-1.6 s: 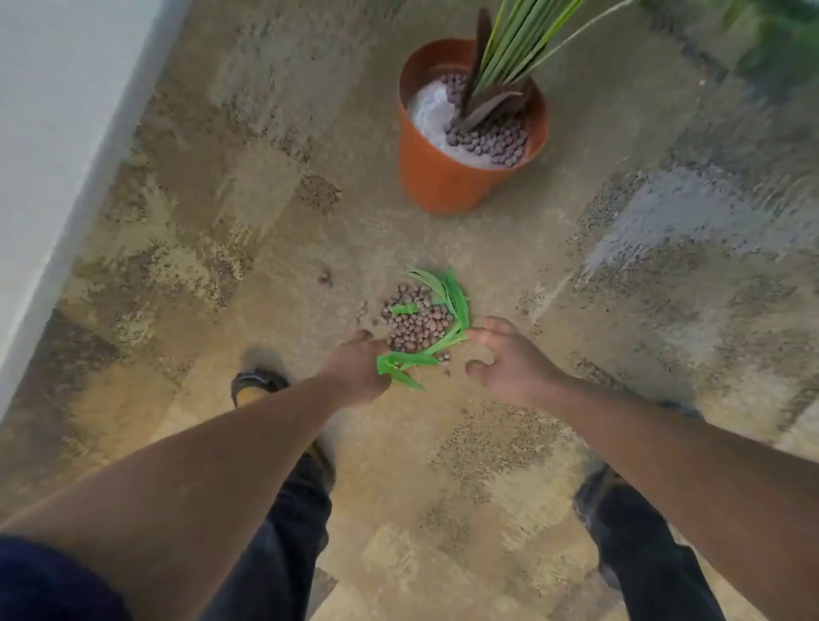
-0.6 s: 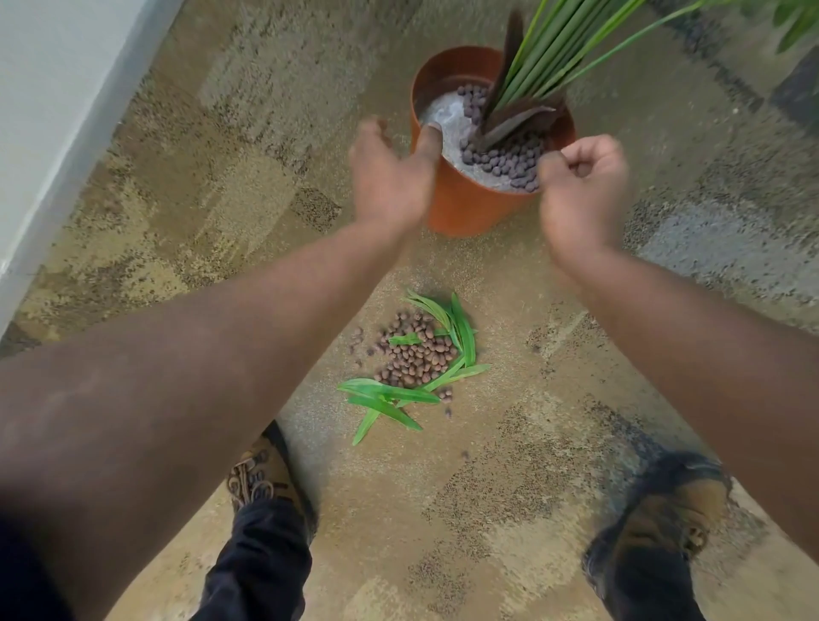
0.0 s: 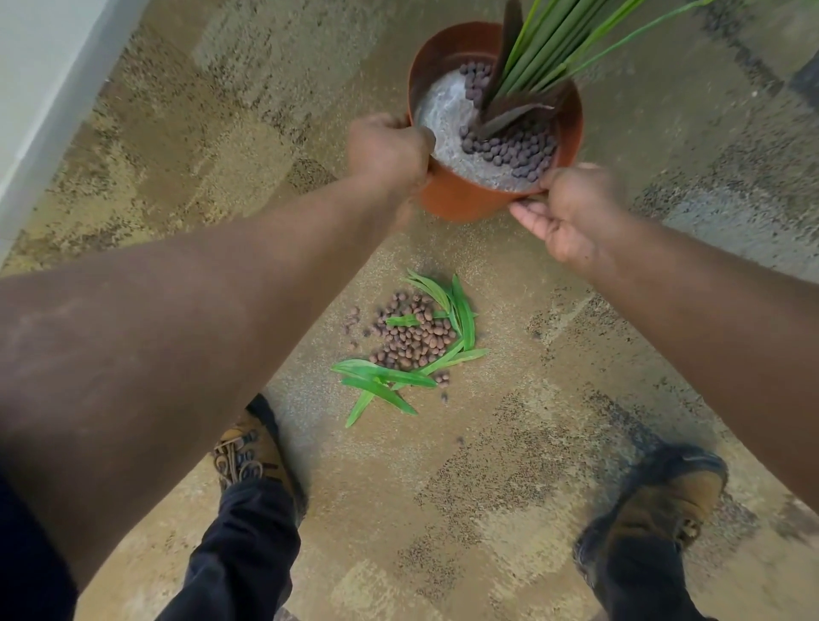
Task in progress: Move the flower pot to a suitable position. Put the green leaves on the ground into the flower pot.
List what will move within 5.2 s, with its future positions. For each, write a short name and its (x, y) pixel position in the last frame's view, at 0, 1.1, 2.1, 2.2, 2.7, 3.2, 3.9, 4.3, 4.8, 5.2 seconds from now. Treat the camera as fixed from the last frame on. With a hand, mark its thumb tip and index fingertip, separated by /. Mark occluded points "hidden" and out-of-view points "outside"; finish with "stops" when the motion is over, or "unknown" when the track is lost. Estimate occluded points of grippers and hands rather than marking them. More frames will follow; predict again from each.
orange flower pot with plant: (494, 122) (466, 150) (462, 161) stops
small bunch of green leaves: (431, 289) (431, 289) (440, 291) (440, 296) (429, 293) (441, 163) (417, 139) stops
long green leaf: (463, 312) (463, 312) (459, 303) (460, 305) (460, 286) (462, 180) (433, 181) stops
left hand: (421, 153)/(428, 139) (403, 184)/(401, 171) (419, 329)/(430, 306) (419, 324)/(433, 291) (409, 275)/(417, 268) (402, 150)/(419, 133) (322, 252)/(343, 225) (317, 309)/(321, 282) (376, 331)/(387, 310) (376, 322)/(391, 316)
right hand: (541, 188)/(540, 174) (496, 210)/(504, 196) (458, 348)/(460, 317) (465, 347)/(464, 316) (468, 313)/(463, 310) (489, 213)/(467, 193) (450, 240)/(445, 201) (452, 325)/(446, 302) (456, 326)/(458, 314) (459, 326)/(458, 306)

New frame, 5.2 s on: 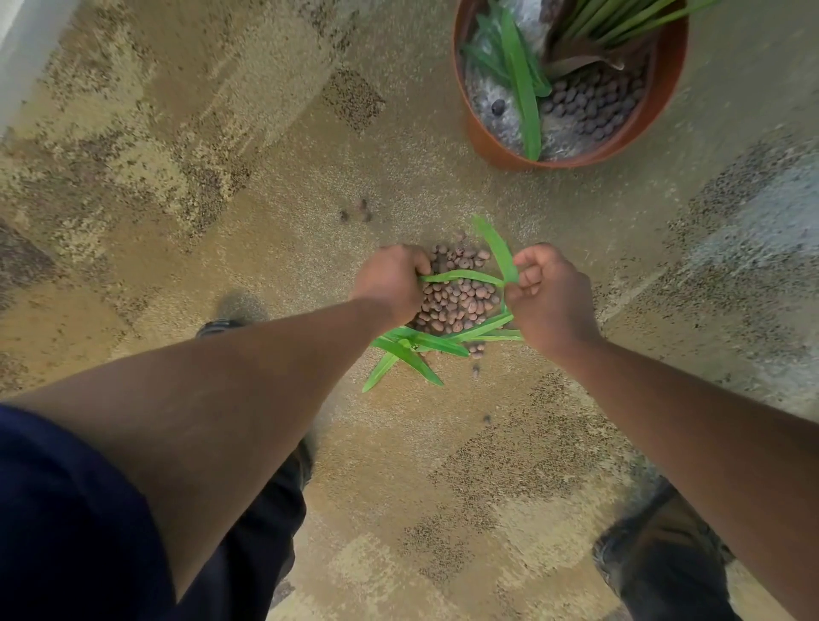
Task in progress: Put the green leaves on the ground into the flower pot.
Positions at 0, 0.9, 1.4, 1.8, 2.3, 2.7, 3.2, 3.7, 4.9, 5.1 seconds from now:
bundle of green leaf blades: (471, 273) (531, 75) (513, 90) (513, 90) (513, 90) (513, 90) hidden hidden hidden hidden
bunch of broad green leaves: (420, 342) (420, 342) (420, 342) (444, 337) (447, 332) (522, 194) (571, 106) (563, 101) (505, 91) (505, 91)
pair of narrow green leaves: (397, 360) (397, 360) (397, 360) (397, 360) (397, 360) (397, 360) (397, 360) (397, 360) (397, 360) (413, 377)
left hand: (412, 275)/(429, 270) (479, 61)/(496, 33) (411, 257)/(431, 251) (381, 344)/(404, 309) (402, 326)/(413, 319) (461, 172)/(470, 179) (503, 94)/(535, 69) (509, 80)/(522, 57) (439, 277)/(439, 270) (410, 374)/(414, 356)
right hand: (510, 288)/(512, 264) (568, 114)/(582, 79) (531, 258)/(520, 247) (496, 357)/(492, 318) (507, 330)/(500, 323) (604, 196)/(604, 183) (621, 128)/(618, 103) (573, 135)/(611, 81) (502, 293)/(493, 296) (491, 364)/(481, 349)

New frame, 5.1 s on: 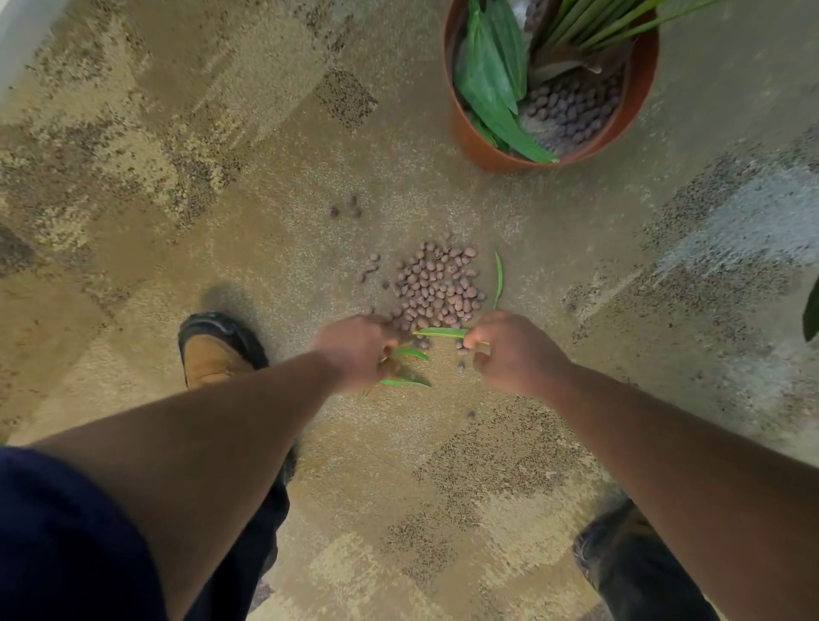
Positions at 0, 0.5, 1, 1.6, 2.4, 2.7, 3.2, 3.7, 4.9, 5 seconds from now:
pair of narrow green leaves: (399, 368) (386, 367) (430, 283) (535, 56) (527, 76) (527, 76) (527, 76) (527, 76) hidden hidden
dark green leaf: (452, 333) (450, 343) (468, 349) (468, 349) (468, 349) (468, 349) (481, 353) (492, 337) (523, 44) (497, 65)
thin curved green leaf: (499, 278) (499, 278) (499, 278) (499, 278) (499, 278) (499, 278) (496, 274) (504, 277) (529, 82) (531, 83)
left hand: (397, 368)/(401, 350) (377, 366)/(390, 362) (412, 310)/(416, 294) (516, 89)/(515, 82) (504, 150)/(517, 88) (464, 192)/(473, 169) (433, 385)/(461, 359) (451, 354)/(464, 345) (488, 127)/(483, 117) (486, 133)/(482, 128)
right hand: (476, 359)/(467, 344) (488, 366)/(471, 346) (497, 336)/(492, 337) (541, 108)/(540, 79) (534, 179)/(530, 131) (531, 202)/(522, 183) (495, 320)/(490, 279) (515, 296)/(507, 289) (521, 143)/(511, 127) (525, 146)/(510, 135)

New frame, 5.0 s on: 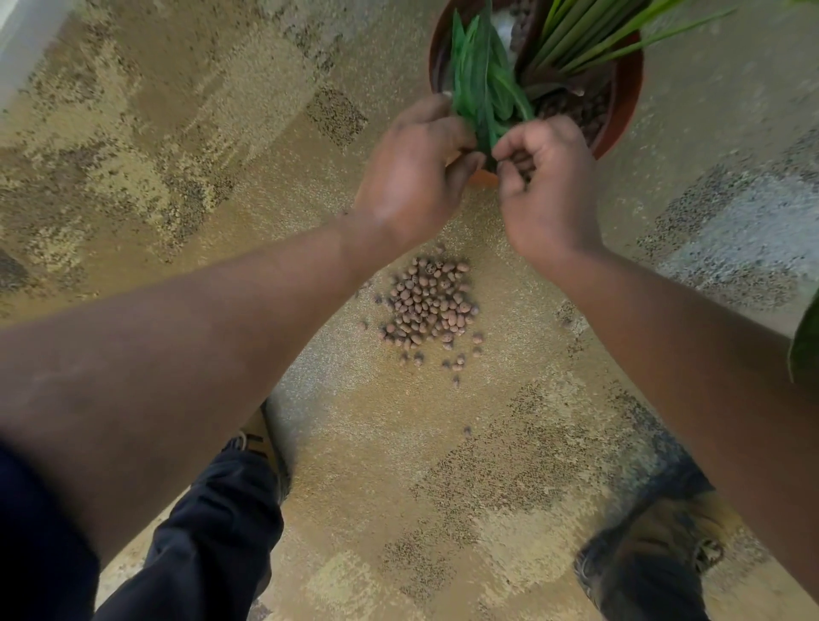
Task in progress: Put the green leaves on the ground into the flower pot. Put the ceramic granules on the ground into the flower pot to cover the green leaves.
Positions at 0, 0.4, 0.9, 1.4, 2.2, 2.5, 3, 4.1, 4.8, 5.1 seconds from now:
thin curved green leaf: (518, 100) (529, 113) (529, 113) (529, 113) (529, 113) hidden hidden hidden hidden hidden
handful of brown ceramic granules: hidden hidden (365, 279) (372, 279) (405, 276) (460, 165) (493, 134) (502, 130) stops
handful of brown ceramic granules: hidden hidden (463, 316) (466, 322) (473, 307) (525, 194) (555, 144) hidden hidden hidden
handful of brown ceramic granules: hidden hidden (338, 224) (338, 224) (338, 224) (338, 224) (338, 224) (355, 240) (370, 250) (426, 157)
handful of brown ceramic granules: hidden hidden hidden hidden hidden hidden hidden (461, 284) (474, 298) (514, 205)
left hand: (473, 153)/(469, 147) (408, 241)/(410, 210) (357, 290)/(367, 276) (368, 286)/(377, 292) (412, 292)/(414, 285) (465, 183)/(463, 172) (494, 145)/(497, 127) (355, 246)/(361, 241) (375, 269)/(384, 256) (438, 171)/(444, 149)
right hand: (512, 164)/(497, 153) (486, 252)/(474, 250) (457, 325)/(460, 302) (464, 329)/(460, 316) (465, 309)/(466, 297) (503, 206)/(515, 186) (536, 143)/(551, 128) (469, 298)/(457, 268) (467, 300)/(461, 295) (486, 210)/(490, 190)

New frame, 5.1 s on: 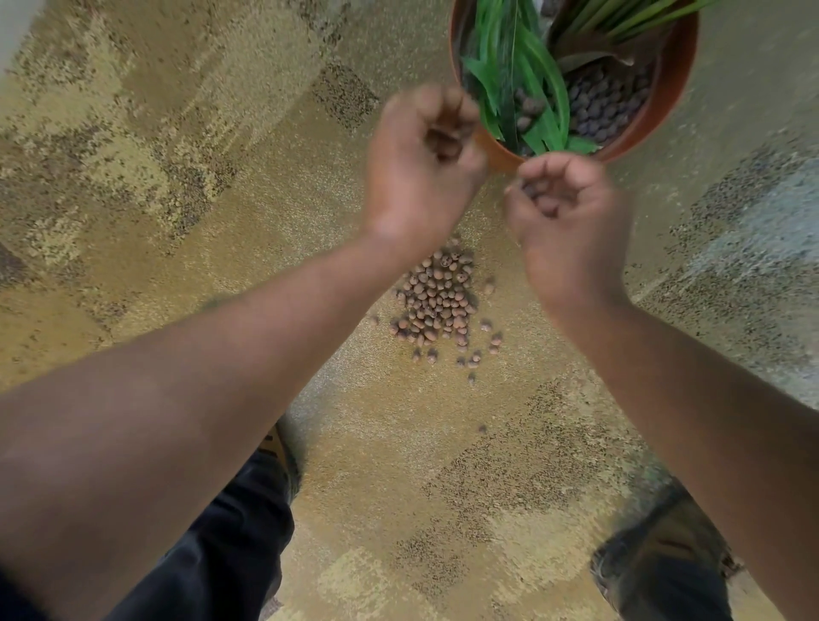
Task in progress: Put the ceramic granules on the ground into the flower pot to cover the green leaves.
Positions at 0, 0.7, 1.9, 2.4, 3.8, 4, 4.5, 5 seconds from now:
handful of brown ceramic granules: (445, 141) (512, 107) (524, 120) (524, 120) (524, 120) (524, 120) hidden hidden
handful of brown ceramic granules: (545, 195) (592, 128) hidden hidden hidden hidden hidden hidden
handful of brown ceramic granules: hidden hidden (392, 327) (395, 321) (416, 317) (437, 257) (515, 122) (498, 147)
handful of brown ceramic granules: hidden hidden hidden (486, 394) (498, 306) (546, 247) (594, 133) hidden
left hand: (460, 156)/(468, 132) (513, 106)/(508, 102) (398, 351)/(390, 309) (392, 323)/(397, 327) (416, 323)/(424, 316) (453, 261)/(462, 264) (525, 134)/(527, 98) (498, 162)/(502, 145)
right hand: (512, 199)/(519, 178) (551, 117)/(565, 106) (476, 441)/(492, 376) (482, 389)/(478, 394) (477, 314)/(480, 308) (513, 245)/(516, 235) (562, 131)/(576, 117) (540, 182)/(536, 174)

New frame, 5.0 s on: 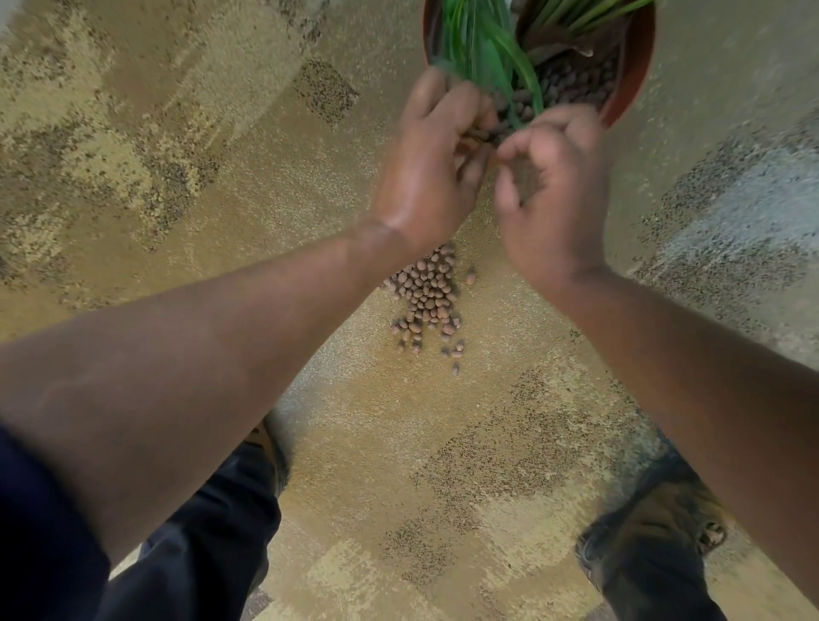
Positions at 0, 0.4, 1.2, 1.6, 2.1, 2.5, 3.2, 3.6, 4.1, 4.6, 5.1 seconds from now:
handful of brown ceramic granules: (473, 138) (493, 125) (493, 125) (493, 125) hidden hidden hidden hidden hidden hidden hidden
handful of brown ceramic granules: hidden (395, 267) (393, 282) (390, 282) (434, 164) (485, 113) (488, 118) (488, 118) (488, 118) (488, 118) hidden
handful of brown ceramic granules: hidden hidden (452, 308) (461, 308) (553, 169) (571, 115) hidden hidden hidden hidden hidden
handful of brown ceramic granules: hidden hidden hidden hidden hidden hidden hidden (404, 273) (412, 285) (412, 281) (504, 77)
handful of brown ceramic granules: hidden hidden hidden hidden hidden hidden hidden hidden (443, 310) (452, 304) (563, 107)
left hand: (470, 150)/(473, 133) (398, 286)/(396, 249) (389, 284)/(399, 285) (388, 289)/(402, 283) (455, 156)/(471, 144) (494, 119)/(497, 75) (435, 268)/(468, 218) (403, 293)/(409, 257) (416, 295)/(419, 282) (424, 298)/(428, 290) (480, 77)/(503, 74)
right hand: (511, 169)/(507, 162) (452, 296)/(457, 261) (447, 314)/(447, 305) (453, 313)/(450, 314) (523, 152)/(527, 136) (532, 107)/(556, 90) (555, 296)/(570, 277) (548, 304)/(544, 306) (438, 317)/(442, 300) (438, 314)/(443, 298) (530, 110)/(537, 83)

